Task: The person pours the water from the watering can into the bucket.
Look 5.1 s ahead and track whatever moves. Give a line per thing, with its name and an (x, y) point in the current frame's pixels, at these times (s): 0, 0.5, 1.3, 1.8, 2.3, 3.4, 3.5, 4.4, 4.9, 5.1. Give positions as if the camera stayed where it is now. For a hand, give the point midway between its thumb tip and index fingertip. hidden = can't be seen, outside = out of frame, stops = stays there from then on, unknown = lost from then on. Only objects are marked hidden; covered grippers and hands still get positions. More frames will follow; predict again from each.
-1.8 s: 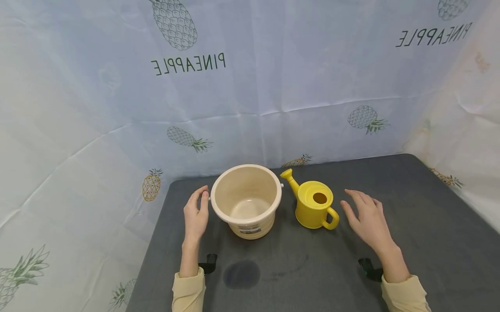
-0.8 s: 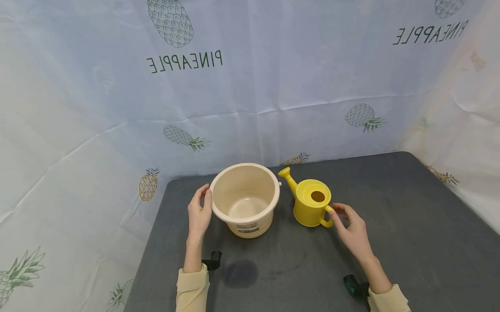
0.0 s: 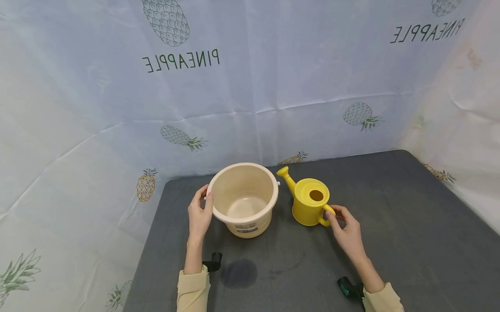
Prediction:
yellow watering can: (310, 202) (310, 202) (310, 202) (311, 201) (312, 201) (314, 202) (316, 202) (326, 192) (319, 185) (315, 184)
right hand: (330, 212) (329, 213) (329, 213) (331, 210) (332, 208) (335, 208) (337, 208) (353, 196) (347, 185) (344, 184)

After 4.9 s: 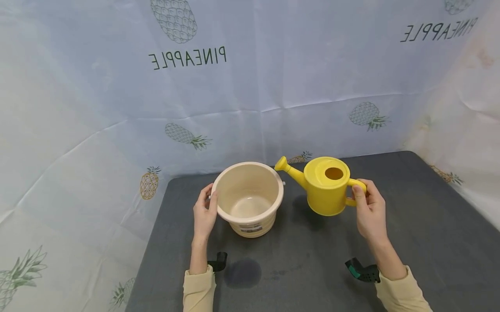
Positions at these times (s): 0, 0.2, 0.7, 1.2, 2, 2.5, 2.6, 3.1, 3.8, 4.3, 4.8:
yellow watering can: (327, 186) (323, 185) (319, 184) (316, 186) stops
right hand: (355, 187) (352, 185) (347, 183) (343, 182) (339, 181) (340, 180) (339, 179) (337, 178) stops

